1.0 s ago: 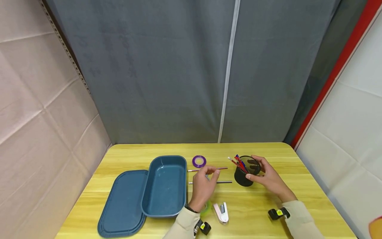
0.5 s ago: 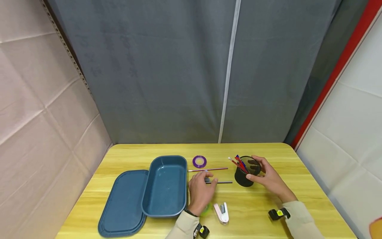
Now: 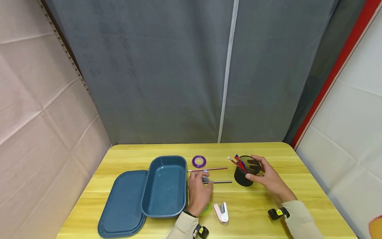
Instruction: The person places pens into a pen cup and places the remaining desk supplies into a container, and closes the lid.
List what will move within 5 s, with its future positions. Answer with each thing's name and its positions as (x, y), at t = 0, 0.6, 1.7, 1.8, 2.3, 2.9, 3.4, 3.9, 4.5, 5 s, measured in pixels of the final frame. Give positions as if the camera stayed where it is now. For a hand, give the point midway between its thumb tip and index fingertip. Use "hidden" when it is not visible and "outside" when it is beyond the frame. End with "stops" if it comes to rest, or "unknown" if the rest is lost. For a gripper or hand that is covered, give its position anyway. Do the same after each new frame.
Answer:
black pencil: (211, 182) (211, 183) (213, 184) (213, 184) (214, 181) (217, 177) (216, 178) (216, 177) (215, 174) (216, 171)
left hand: (211, 180) (209, 183) (210, 185) (210, 184) (212, 184) (212, 183) (212, 179) (212, 178) (211, 171) (211, 166)

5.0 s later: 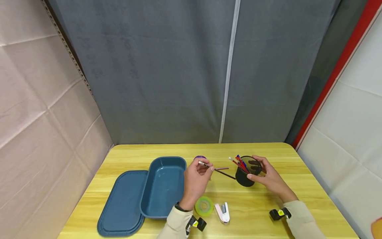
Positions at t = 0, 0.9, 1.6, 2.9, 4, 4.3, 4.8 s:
black pencil: (217, 171) (223, 162) (231, 160) (238, 166) stops
left hand: (212, 166) (216, 155) (225, 154) (231, 156) (214, 159) (211, 161) (204, 166)

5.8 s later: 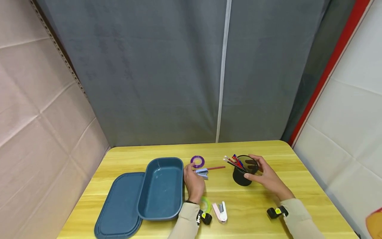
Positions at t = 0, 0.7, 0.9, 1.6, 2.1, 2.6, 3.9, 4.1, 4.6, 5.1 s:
red pencil: (208, 169) (211, 169) (211, 169) (211, 169) (211, 167) (211, 167) (209, 163) (208, 163) (209, 162) (208, 159)
small light blue stapler: (202, 174) (202, 174) (204, 174) (212, 172) stops
left hand: (194, 169) (196, 172) (196, 171) (203, 171) (205, 174) (204, 172) (203, 165) (203, 163) (203, 159) (202, 155)

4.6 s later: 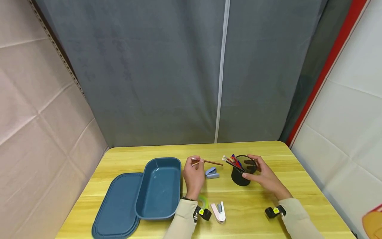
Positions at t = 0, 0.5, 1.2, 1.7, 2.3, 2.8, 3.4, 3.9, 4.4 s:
red pencil: (208, 162) (207, 160) (210, 157) (221, 156) (230, 160) (233, 168) stops
left hand: (202, 159) (200, 156) (201, 150) (211, 148) (223, 154) (225, 155) (223, 157) (219, 159) (208, 162)

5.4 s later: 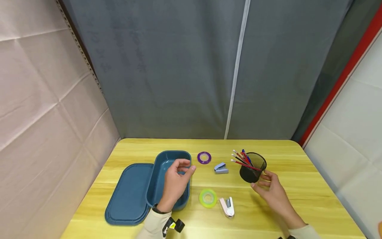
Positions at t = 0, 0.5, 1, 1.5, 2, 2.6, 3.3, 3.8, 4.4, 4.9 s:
white and pink stapler: (227, 208) (227, 208) (227, 208) (227, 208) (229, 208) (228, 208) (226, 201) (218, 190) (200, 184) (188, 183)
left hand: (193, 166) (175, 173) (152, 176) (148, 184) (149, 187) (151, 189) stops
right hand: (259, 179) (243, 185) (231, 193) (225, 202) (224, 210) (224, 212) (221, 203) (213, 192) (195, 187) (182, 186)

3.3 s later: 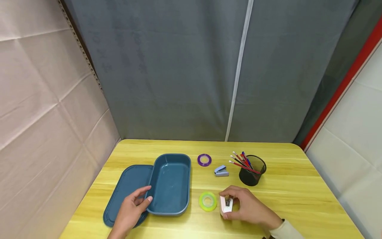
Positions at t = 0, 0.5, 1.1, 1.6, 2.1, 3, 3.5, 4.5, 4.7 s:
white and pink stapler: (226, 204) (218, 193) (200, 186) (188, 185) (176, 184) (167, 190) (163, 197) (161, 202) (161, 202)
right hand: (221, 207) (213, 195) (195, 190) (181, 188) (169, 187) (160, 193) (159, 192) (173, 187) (177, 188)

